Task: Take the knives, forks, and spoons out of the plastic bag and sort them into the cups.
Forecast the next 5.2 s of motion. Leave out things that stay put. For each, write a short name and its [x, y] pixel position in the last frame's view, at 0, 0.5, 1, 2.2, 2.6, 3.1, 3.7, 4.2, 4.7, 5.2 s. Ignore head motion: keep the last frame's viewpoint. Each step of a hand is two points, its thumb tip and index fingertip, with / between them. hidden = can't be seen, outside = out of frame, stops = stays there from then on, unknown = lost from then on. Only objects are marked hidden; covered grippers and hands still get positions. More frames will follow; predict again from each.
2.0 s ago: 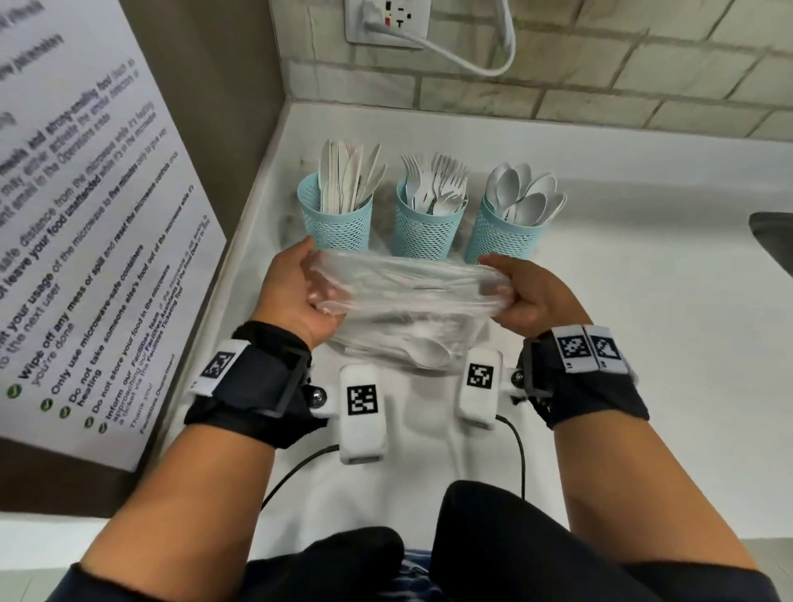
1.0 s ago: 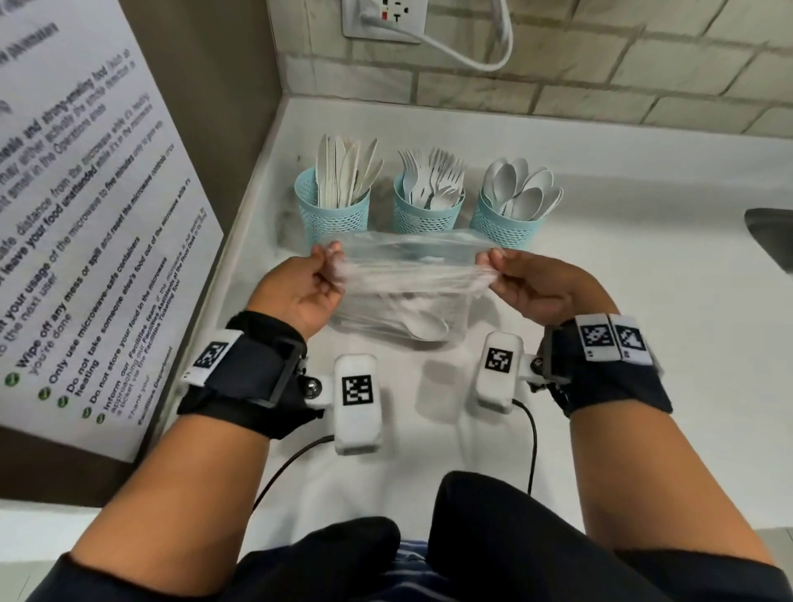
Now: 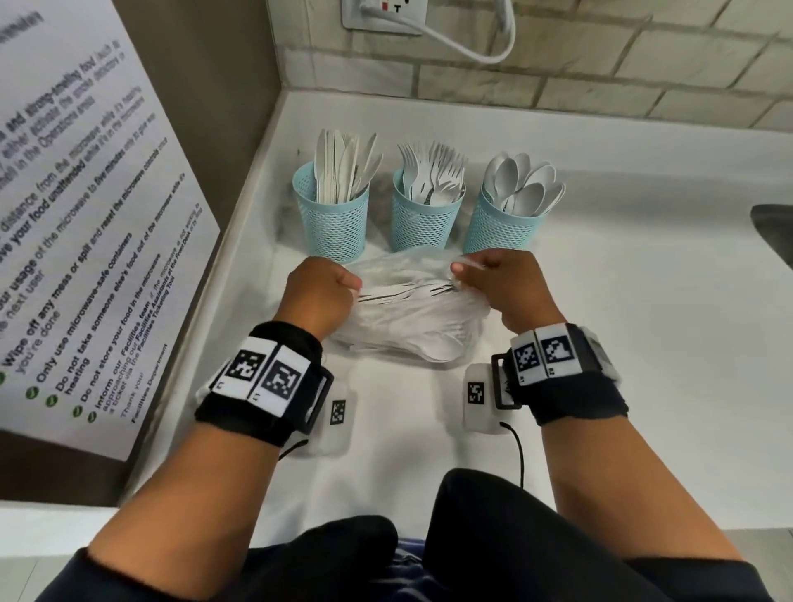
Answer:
clear plastic bag of cutlery: [410, 308] [408, 311] [406, 312] [418, 304] [426, 307] [429, 301] [430, 305] [427, 306] [423, 314] [409, 307]
pair of white plastic forks: hidden hidden hidden hidden hidden hidden hidden hidden [419, 256] [429, 208]
left hand: [335, 287]/[365, 285] [331, 292]/[340, 268] [340, 302]/[357, 289] [388, 277]/[402, 276] [411, 315]/[402, 285] [418, 306]/[398, 284] [410, 297]/[395, 292] [418, 307]/[397, 315] [425, 276]/[412, 278] [437, 234]/[430, 222]
right hand: [450, 267]/[453, 267] [485, 277]/[478, 270] [447, 276]/[473, 244] [469, 300]/[449, 254] [460, 312]/[452, 249] [457, 303]/[453, 245] [465, 308]/[463, 255] [465, 306]/[460, 253] [446, 258]/[453, 227] [421, 192]/[428, 189]

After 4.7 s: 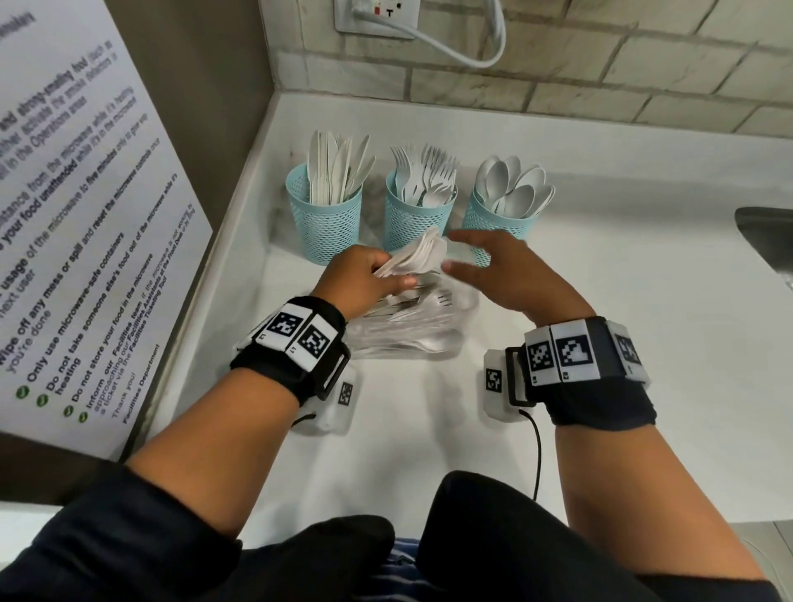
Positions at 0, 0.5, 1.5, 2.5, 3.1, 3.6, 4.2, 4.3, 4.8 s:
clear plastic bag of cutlery: [415, 314] [393, 294] stops
pair of white plastic forks: [411, 257] [421, 209] [396, 254] [412, 247] [427, 227] [478, 142] [426, 170] [425, 172] hidden
white plastic spoon: hidden hidden [385, 250] hidden [402, 272] [363, 253] [358, 235] stops
pair of white plastic knives: hidden hidden [364, 251] [366, 303] [365, 298] [354, 270] [352, 262] stops
left hand: [418, 277]/[405, 278] [430, 235]/[422, 223] [388, 235]/[404, 242] [396, 257]/[410, 262] [398, 260]/[413, 266] [361, 237]/[381, 247] [364, 227]/[383, 238] [368, 228]/[385, 239] [372, 232]/[388, 232]
right hand: [439, 259]/[445, 229] [414, 194]/[420, 191] [399, 223]/[402, 216] [412, 205]/[413, 217] [431, 182]/[418, 191] [515, 101]/[510, 108] [451, 118]/[451, 127] [446, 119]/[448, 129] [406, 126]/[423, 108]

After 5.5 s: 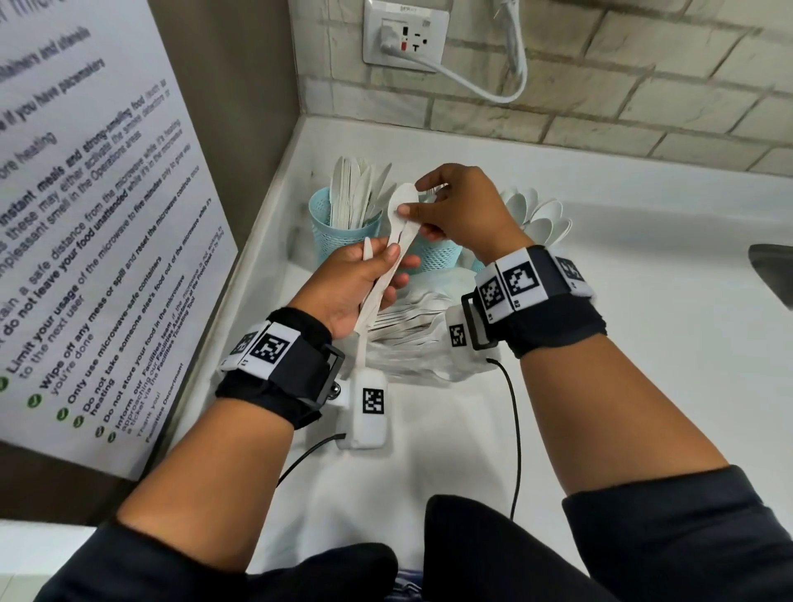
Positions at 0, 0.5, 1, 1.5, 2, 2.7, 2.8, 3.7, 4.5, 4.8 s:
white plastic spoon: [390, 245] [403, 242] [593, 140] [524, 221] hidden hidden hidden hidden hidden hidden
pair of white plastic knives: [382, 279] [391, 280] [408, 273] [406, 270] [403, 270] [397, 271] [396, 272] [410, 155] [320, 199] [320, 199]
left hand: [398, 247]/[414, 242] [408, 258]/[423, 252] [416, 254]/[431, 250] [415, 250]/[430, 248] [408, 216]/[439, 234] [358, 190]/[442, 226] [357, 190]/[442, 231] [326, 227]/[364, 254] [409, 297]/[404, 302] [411, 316]/[409, 307]
right hand: [395, 207]/[416, 192] [408, 193]/[417, 199] [685, 70]/[656, 80] [543, 189]/[549, 188] [428, 205]/[433, 197] [397, 236]/[399, 219] [400, 234]/[405, 216] [436, 128]/[453, 93] [428, 268]/[437, 267] [460, 308]/[460, 300]

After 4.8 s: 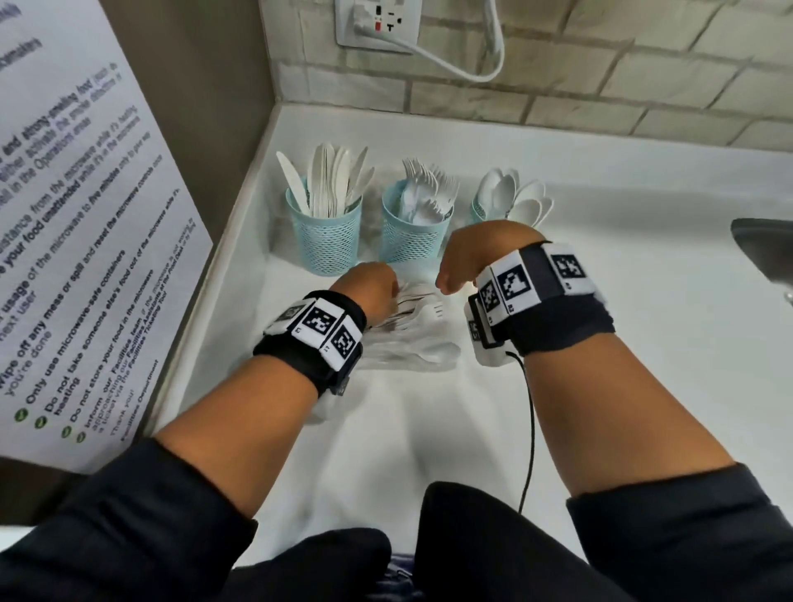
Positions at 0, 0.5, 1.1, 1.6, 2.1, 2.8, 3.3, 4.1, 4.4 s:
pair of white plastic spoons: hidden hidden [397, 287] [391, 257] [397, 255] [391, 264] [384, 263] [504, 183] [557, 165]
white plastic fork: hidden hidden hidden [379, 283] [379, 280] [376, 287] [370, 289] [399, 279] [401, 276]
left hand: [396, 303]/[394, 295] [395, 310]/[381, 298] [408, 309]/[383, 300] [398, 254]/[408, 259] [401, 241]/[412, 247] [395, 254]/[408, 257] [380, 240]/[400, 253] [408, 259]/[426, 265] [405, 263]/[427, 267]
right hand: [444, 293]/[444, 286] [454, 297]/[434, 266] [452, 294]/[432, 261] [412, 242]/[422, 231] [413, 219]/[415, 213] [415, 231]/[409, 207] [392, 219]/[396, 189] [572, 131]/[561, 135] [634, 106]/[615, 107]

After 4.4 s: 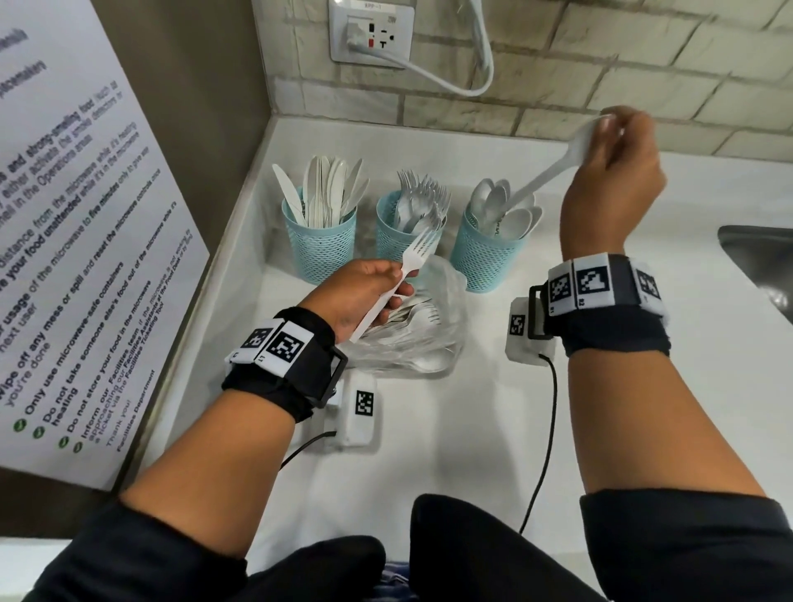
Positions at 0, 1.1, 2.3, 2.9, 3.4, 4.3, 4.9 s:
clear plastic bag of cutlery: [411, 323] [411, 323] [411, 323] [412, 325] [414, 326] [405, 333] [386, 327]
white plastic fork: hidden hidden hidden hidden hidden [403, 308] [405, 269]
white plastic knife: hidden hidden hidden hidden hidden [391, 302] [385, 276]
white plastic spoon: hidden hidden hidden hidden [413, 311] [396, 304] [386, 263]
left hand: [400, 272]/[421, 275] [396, 263]/[410, 259] [396, 319]/[390, 308] [389, 304]/[383, 303] [410, 329]/[390, 331] [399, 327]/[398, 318] [400, 278]/[406, 272]
right hand: [616, 120]/[599, 121] [428, 212]/[430, 193] [482, 207]/[472, 215] [449, 311]/[429, 287] [455, 306]/[438, 283] [456, 308]/[442, 280] [410, 241]/[420, 246]

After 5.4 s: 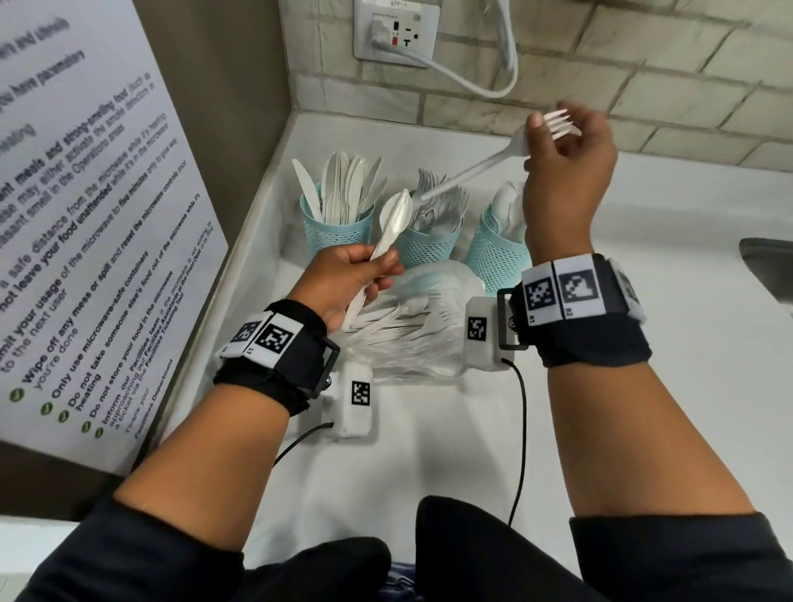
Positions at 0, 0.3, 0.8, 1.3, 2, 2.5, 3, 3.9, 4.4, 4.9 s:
clear plastic bag of cutlery: [414, 325] [414, 325] [414, 325] [414, 325] [414, 325] [414, 325] [414, 325] [414, 325] [430, 332] [429, 334]
white plastic fork: [498, 158] [454, 192] hidden hidden hidden hidden hidden hidden hidden hidden
white plastic knife: [377, 258] [378, 265] [377, 254] [386, 154] [367, 195] stops
white plastic spoon: [378, 252] [380, 256] [371, 231] [324, 225] [342, 204] [534, 170] [539, 205] [527, 201] hidden hidden
left hand: [394, 253]/[400, 254] [383, 247]/[398, 255] [380, 235]/[395, 232] [331, 223]/[344, 222] [337, 215]/[359, 208] [411, 283]/[414, 287] [402, 332]/[402, 298] [397, 325]/[389, 311] [396, 324]/[388, 319] [401, 321]/[393, 311]
right hand: [533, 114]/[551, 107] [461, 169]/[461, 156] [406, 174]/[416, 165] [424, 92]/[428, 77] [362, 131]/[366, 128] [592, 107]/[578, 116] [583, 156]/[569, 155] [528, 185]/[524, 172] [442, 292]/[442, 287] [462, 311]/[438, 284]

